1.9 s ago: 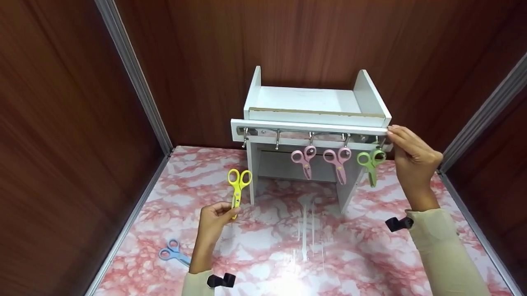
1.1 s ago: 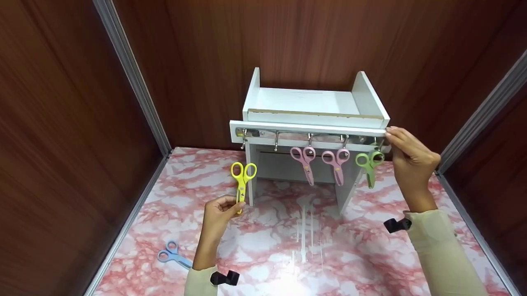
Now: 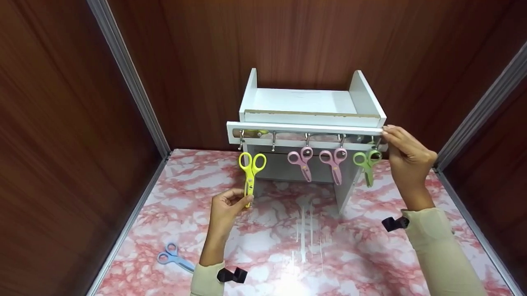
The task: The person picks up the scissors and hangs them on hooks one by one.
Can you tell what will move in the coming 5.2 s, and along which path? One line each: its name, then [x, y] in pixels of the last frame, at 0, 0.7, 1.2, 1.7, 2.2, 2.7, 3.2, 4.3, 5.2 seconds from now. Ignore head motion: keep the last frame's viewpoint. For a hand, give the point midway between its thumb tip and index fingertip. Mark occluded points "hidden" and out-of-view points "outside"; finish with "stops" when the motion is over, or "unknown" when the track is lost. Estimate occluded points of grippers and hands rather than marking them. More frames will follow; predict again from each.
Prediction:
yellow scissors: [251, 173] [254, 168] [256, 165] [257, 163] [260, 165] [263, 166] [265, 163] [267, 163] [272, 161]
left hand: [255, 193] [259, 187] [261, 183] [262, 182] [265, 183] [266, 185] [269, 183] [274, 185] [274, 189]

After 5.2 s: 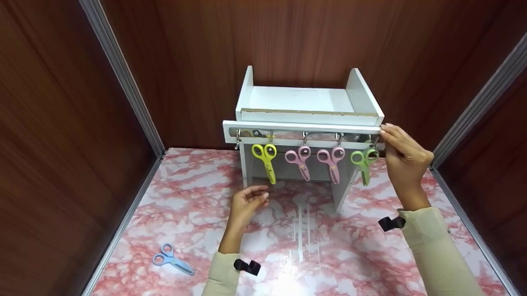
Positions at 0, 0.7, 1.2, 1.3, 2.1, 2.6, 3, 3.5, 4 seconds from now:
left hand: [271, 189] [265, 205] [261, 214] [259, 217] [236, 229] [217, 233] [200, 234] [194, 241] [201, 244]

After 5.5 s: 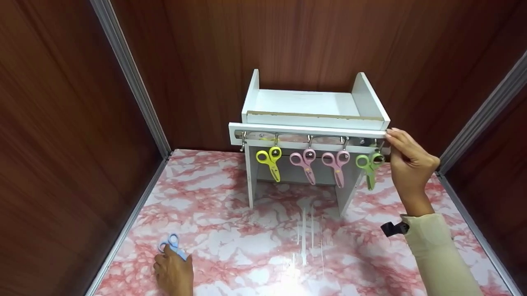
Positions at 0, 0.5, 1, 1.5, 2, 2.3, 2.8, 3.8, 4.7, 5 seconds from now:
light blue scissors: [175, 249] [177, 248] [180, 247] [183, 242] [189, 237] [195, 232] [204, 226] [212, 208] [215, 197] [217, 192]
left hand: [184, 249] [179, 259] [179, 259] [186, 257] [193, 249] [201, 244] [211, 237] [220, 222] [223, 212] [224, 207]

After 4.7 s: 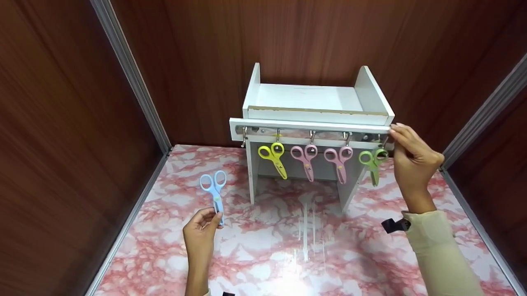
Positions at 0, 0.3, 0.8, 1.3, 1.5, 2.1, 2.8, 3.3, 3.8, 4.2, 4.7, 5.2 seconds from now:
light blue scissors: [216, 193] [218, 188] [217, 183] [221, 180] [223, 177] [230, 170] [235, 165] [236, 164] [238, 163] [241, 160] stops
left hand: [224, 208] [225, 204] [226, 199] [229, 195] [231, 192] [238, 186] [242, 180] [243, 180] [246, 179] [248, 176] [253, 175] [256, 173]

